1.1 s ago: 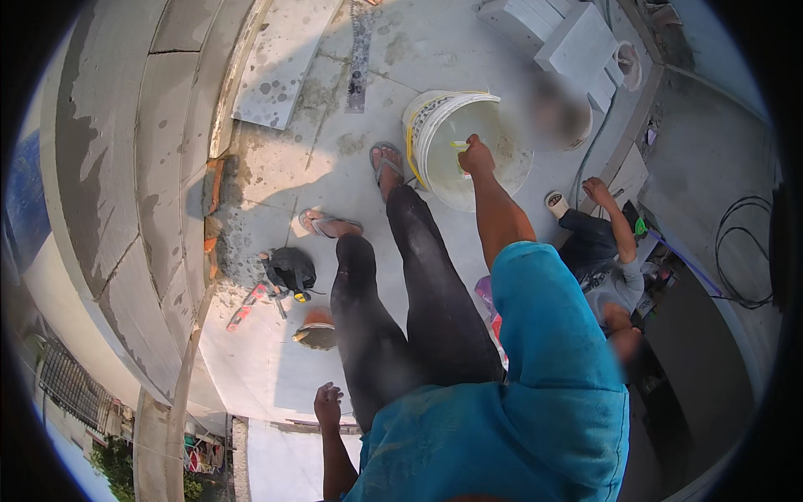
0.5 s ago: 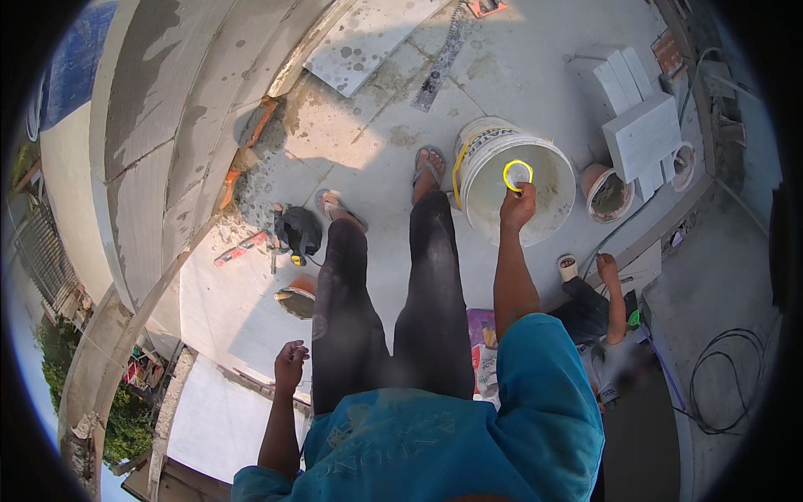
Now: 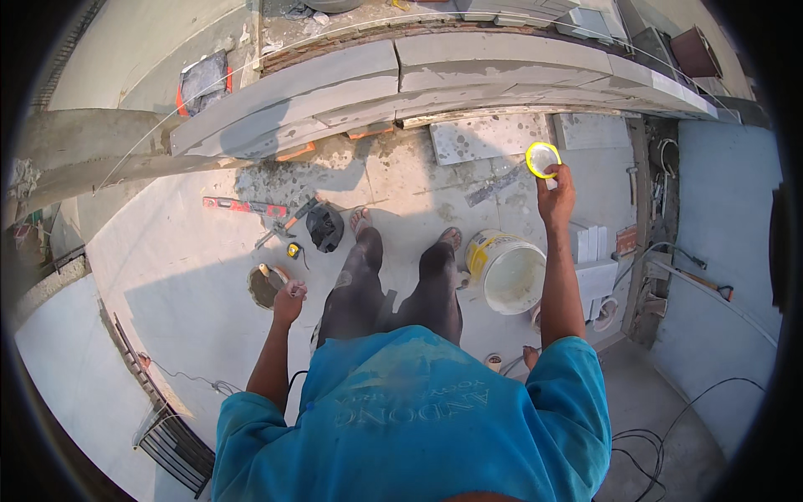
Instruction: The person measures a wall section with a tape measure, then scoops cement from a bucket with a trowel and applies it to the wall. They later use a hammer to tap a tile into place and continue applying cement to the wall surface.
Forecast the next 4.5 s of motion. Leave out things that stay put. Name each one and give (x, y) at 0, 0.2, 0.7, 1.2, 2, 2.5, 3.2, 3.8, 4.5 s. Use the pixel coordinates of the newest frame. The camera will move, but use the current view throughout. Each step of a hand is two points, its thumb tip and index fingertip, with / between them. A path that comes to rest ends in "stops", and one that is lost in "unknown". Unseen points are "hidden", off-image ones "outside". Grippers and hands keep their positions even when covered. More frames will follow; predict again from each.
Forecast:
small plastic cup with yellow rim: (542, 159) (488, 77) (256, 90) (197, 119) (575, 81) (630, 150) (482, 274) (496, 274) (637, 115)
left hand: (302, 289)/(302, 284) (286, 293)/(287, 287) (297, 318)/(297, 313) (296, 320)/(297, 315) (326, 258)/(326, 254) (331, 189)/(329, 185) (284, 226)/(285, 221) (334, 231)/(333, 222) (456, 146)/(451, 138)
right hand: (539, 176)/(549, 172) (497, 95)/(500, 82) (273, 92)/(263, 82) (206, 122)/(202, 103) (578, 71)/(592, 75) (627, 151)/(636, 156) (483, 274)/(487, 278) (490, 272)/(493, 276) (632, 129)/(640, 127)

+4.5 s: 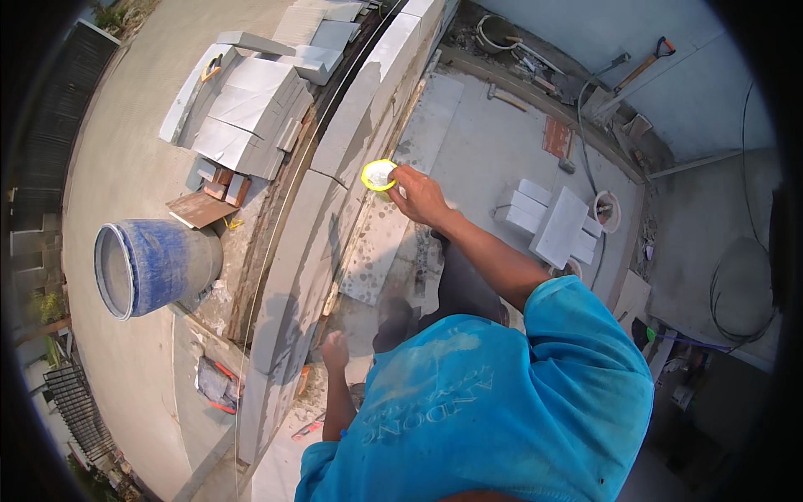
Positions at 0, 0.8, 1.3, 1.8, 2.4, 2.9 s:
small plastic cup with yellow rim: (379, 176) (438, 9) (421, 32) outside (465, 46) (474, 269)
left hand: (344, 337)/(338, 333) (445, 315)/(440, 317) (424, 261)/(418, 263) (495, 236)/(488, 239) (541, 178)/(537, 196) (520, 184)/(522, 210)
right hand: (392, 194)/(394, 181) (434, 2)/outside (427, 30)/(427, 19) outside (467, 43)/(463, 34) (478, 261)/(468, 266)

